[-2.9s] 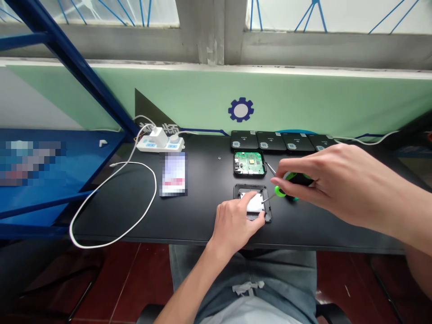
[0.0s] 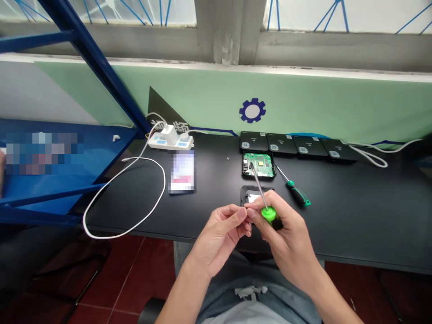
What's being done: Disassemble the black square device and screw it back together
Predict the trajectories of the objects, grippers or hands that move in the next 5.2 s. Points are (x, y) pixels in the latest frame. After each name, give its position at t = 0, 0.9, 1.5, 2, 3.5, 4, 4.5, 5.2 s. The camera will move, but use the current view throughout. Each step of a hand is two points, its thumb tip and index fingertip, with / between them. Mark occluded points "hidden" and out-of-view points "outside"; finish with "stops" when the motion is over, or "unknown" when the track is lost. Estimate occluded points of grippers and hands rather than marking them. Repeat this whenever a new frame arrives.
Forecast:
large screwdriver with lime-green and black handle: (269, 214) (270, 229) (271, 236) (271, 235) (286, 234) (292, 230) (293, 226) (290, 225)
tiny metal screw: hidden (226, 195) (221, 197) (220, 200) (233, 199) (243, 194) (244, 190) (242, 189)
left hand: (249, 210)/(247, 219) (229, 196)/(225, 198) (226, 196)/(219, 201) (224, 198)/(218, 204) (219, 196)/(210, 213) (241, 187)/(247, 191) (244, 184)/(245, 188) (236, 186)/(242, 186)
right hand: (251, 211)/(247, 218) (273, 236)/(265, 219) (274, 246)/(267, 233) (273, 242)/(266, 229) (287, 238)/(282, 231) (294, 234)/(289, 228) (295, 230)/(290, 223) (291, 229)/(287, 222)

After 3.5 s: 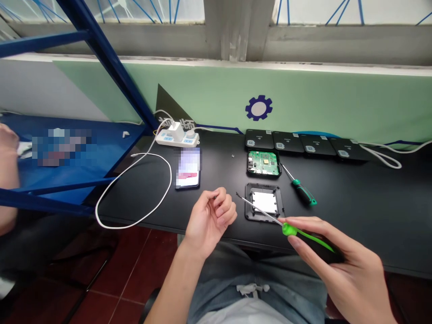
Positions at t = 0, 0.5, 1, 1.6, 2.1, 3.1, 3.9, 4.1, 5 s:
large screwdriver with lime-green and black handle: (290, 230) (296, 226) (297, 223) (294, 222) (296, 223) (327, 183) (282, 173) (279, 172) (271, 172)
tiny metal screw: (238, 194) (247, 190) (249, 186) (246, 185) (249, 186) (276, 189) (255, 194) stops
left hand: (224, 191)/(214, 208) (246, 182)/(251, 187) (249, 180)/(249, 184) (241, 183)/(247, 182) (252, 179)/(251, 182) (249, 198)/(246, 190) (252, 197)/(255, 192) stops
right hand: (291, 235)/(286, 228) (298, 230)/(293, 225) (300, 227)/(295, 220) (296, 226)/(291, 219) (296, 226)/(292, 220) (324, 180)/(340, 175) (285, 178)/(276, 154) (279, 177)/(271, 153) (269, 175)/(263, 156)

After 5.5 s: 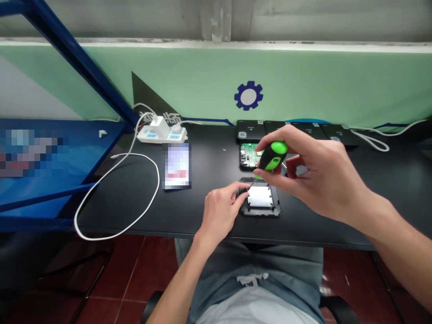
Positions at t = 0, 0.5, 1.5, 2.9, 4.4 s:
left hand: (245, 194)/(249, 189) (248, 195)/(248, 185) (253, 205)/(247, 187) stops
right hand: (260, 171)/(260, 156) (260, 153)/(273, 155) (258, 164)/(269, 163) (258, 160)/(271, 159) (259, 164)/(271, 163)

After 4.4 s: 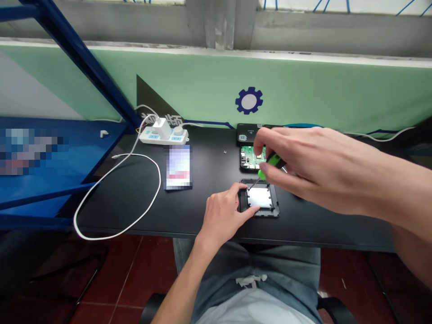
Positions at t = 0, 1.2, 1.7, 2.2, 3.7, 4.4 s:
large screwdriver with lime-green and black handle: (265, 171) (263, 172) (271, 176) hidden (263, 235) (275, 246)
left hand: (255, 206)/(246, 190) (253, 206)/(245, 191) (254, 206)/(245, 190) (208, 182)/(227, 181) (228, 242)/(240, 242) (220, 214)/(220, 211)
right hand: (261, 165)/(272, 164) (261, 170)/(264, 165) (271, 171)/(265, 174) unknown

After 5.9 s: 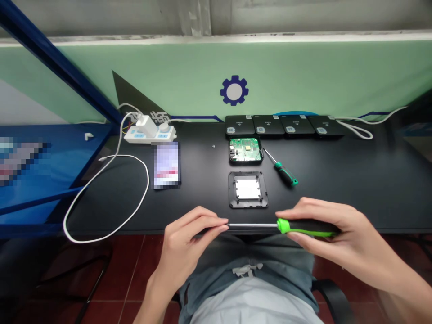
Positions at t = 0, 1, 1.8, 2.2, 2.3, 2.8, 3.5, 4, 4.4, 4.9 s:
large screwdriver with lime-green and black handle: (284, 226) (257, 176) (245, 176) (243, 178) (242, 178) (241, 176) (244, 175) stops
tiny metal screw: (227, 225) (238, 195) (235, 198) (235, 199) (234, 199) (233, 197) (229, 194) (230, 194) hidden hidden
left hand: (226, 225)/(230, 225) (237, 194)/(239, 199) (236, 201)/(239, 196) (235, 199)/(239, 196) (234, 199)/(238, 195) (230, 196)/(227, 191) (196, 208)/(204, 203) (230, 207)/(229, 196) (241, 203)/(241, 192) (241, 205)/(239, 196)
right hand: (289, 231)/(279, 215) (246, 176)/(257, 174) (240, 174)/(257, 176) (231, 170)/(258, 180) (228, 170)/(259, 180) (234, 170)/(255, 176) (244, 171)/(262, 176) (239, 171)/(259, 177) (235, 166)/(258, 175) (235, 169)/(256, 176)

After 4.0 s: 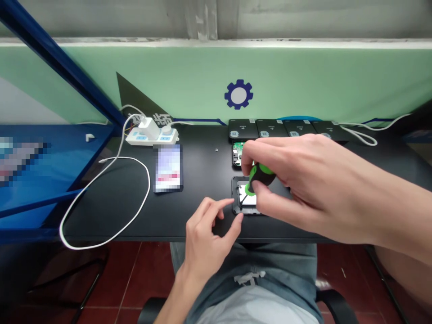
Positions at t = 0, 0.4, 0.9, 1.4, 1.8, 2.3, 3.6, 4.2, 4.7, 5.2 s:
left hand: (234, 214)/(234, 203) (245, 210)/(246, 198) (245, 211)/(244, 203) (245, 211)/(243, 202) (246, 211)/(243, 203) (246, 211)/(243, 204) (243, 211)/(241, 201) (245, 213)/(240, 193) (245, 212)/(239, 199) (246, 212)/(240, 191)
right hand: (249, 179)/(270, 186) (245, 175)/(268, 184) (244, 177)/(266, 185) (244, 180)/(263, 183) (244, 184)/(266, 185) (249, 183)/(266, 185) (243, 192)/(265, 189) (248, 193)/(262, 189) (255, 187)/(265, 185) (246, 189)/(264, 185)

